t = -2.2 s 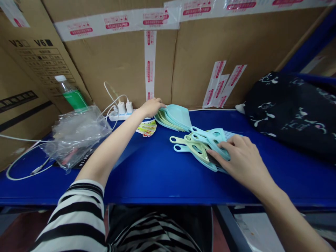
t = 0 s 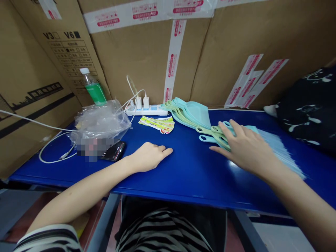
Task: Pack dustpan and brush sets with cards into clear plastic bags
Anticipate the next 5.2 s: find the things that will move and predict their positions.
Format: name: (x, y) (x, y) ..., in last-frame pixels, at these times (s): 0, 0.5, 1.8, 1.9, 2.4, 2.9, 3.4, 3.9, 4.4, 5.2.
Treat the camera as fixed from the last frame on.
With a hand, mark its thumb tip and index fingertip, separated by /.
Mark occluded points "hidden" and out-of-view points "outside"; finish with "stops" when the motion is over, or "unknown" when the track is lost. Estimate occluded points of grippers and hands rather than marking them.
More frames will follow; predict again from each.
left hand: (160, 155)/(169, 152) (161, 155)/(170, 151) (164, 154)/(157, 155) (164, 155)/(157, 156) (165, 153)/(157, 153) (164, 154)/(156, 154) (158, 153)/(155, 155) (163, 154)/(157, 153) (161, 151)/(158, 152) (165, 154)/(155, 155)
right hand: (207, 142)/(217, 124) (177, 141)/(173, 138) (182, 144)/(184, 149) (181, 143)/(185, 149) (182, 145)/(191, 148) (190, 146)/(191, 149) (187, 144)/(190, 150) (183, 145)/(194, 150) (192, 146)/(192, 150) (183, 143)/(187, 147)

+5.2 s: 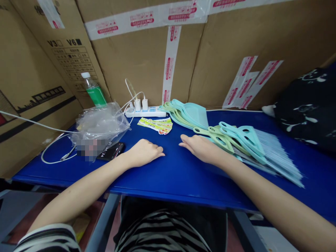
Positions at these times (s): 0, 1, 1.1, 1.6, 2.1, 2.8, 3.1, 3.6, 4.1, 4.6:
right hand: (180, 144)/(184, 147) (181, 145)/(192, 153) (182, 145)/(192, 152) (189, 147)/(190, 152) (191, 147)/(190, 152) (180, 145)/(190, 155) stops

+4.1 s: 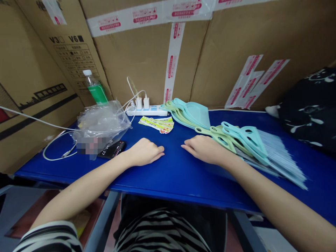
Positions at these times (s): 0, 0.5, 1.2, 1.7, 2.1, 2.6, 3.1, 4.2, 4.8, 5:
right hand: (182, 145)/(190, 153) (182, 145)/(191, 154) (190, 145)/(192, 151) (191, 146)/(191, 151) (181, 143)/(191, 154) (186, 145)/(192, 153) (192, 146)/(191, 151) (190, 144)/(192, 151) (182, 145)/(192, 154) (182, 144)/(190, 154)

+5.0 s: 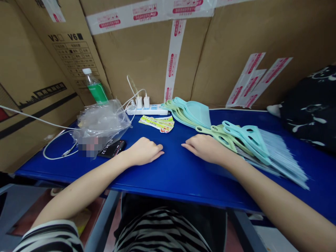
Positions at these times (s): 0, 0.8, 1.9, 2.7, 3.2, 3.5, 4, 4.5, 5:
light blue dustpan: (196, 111) (196, 111) (198, 111) (173, 139) (180, 157) (181, 160) (183, 161) stops
light blue hand brush: (257, 141) (257, 141) (258, 143) (248, 138) (195, 147) (183, 152) (178, 155) (179, 157) (180, 157)
left hand: (161, 153)/(153, 154) (156, 148)/(161, 146) (191, 117)/(193, 122) (171, 158)/(177, 156) (183, 179)/(187, 174) (186, 182)/(190, 179) (180, 178)/(188, 178) (156, 140)/(152, 148) (162, 146)/(158, 151)
right hand: (182, 144)/(191, 153) (197, 131)/(192, 131) (227, 131)/(225, 129) (208, 128)/(203, 129) (168, 147)/(164, 140) (159, 149)/(156, 143) (165, 147)/(157, 147) (166, 152)/(156, 146) (165, 151)/(163, 149)

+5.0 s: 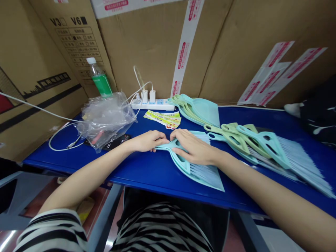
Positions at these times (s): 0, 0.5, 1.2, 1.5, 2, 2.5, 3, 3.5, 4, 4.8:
yellow printed label card: (168, 119) (168, 119) (168, 119) (168, 119) (168, 119) (172, 119) (188, 127) (201, 144) (199, 146) (204, 157)
left hand: (168, 142)/(164, 147) (168, 144)/(164, 148) (168, 144)/(160, 149) stops
right hand: (172, 148)/(169, 145) (171, 148)/(170, 146) (179, 132)/(176, 134) (188, 129)/(177, 130) (190, 132)/(175, 131) (195, 131)/(178, 129) (198, 134)/(192, 136) (198, 159)/(193, 157) (193, 158)/(194, 142) (194, 160)/(197, 148)

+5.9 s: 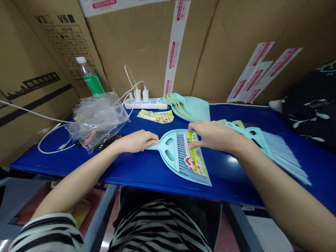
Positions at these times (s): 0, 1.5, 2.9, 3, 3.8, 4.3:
right hand: (187, 145)/(190, 137) (187, 155)/(184, 140) (186, 156)/(188, 140) (187, 155)/(189, 139) (190, 131)/(185, 132) (190, 131)/(186, 134)

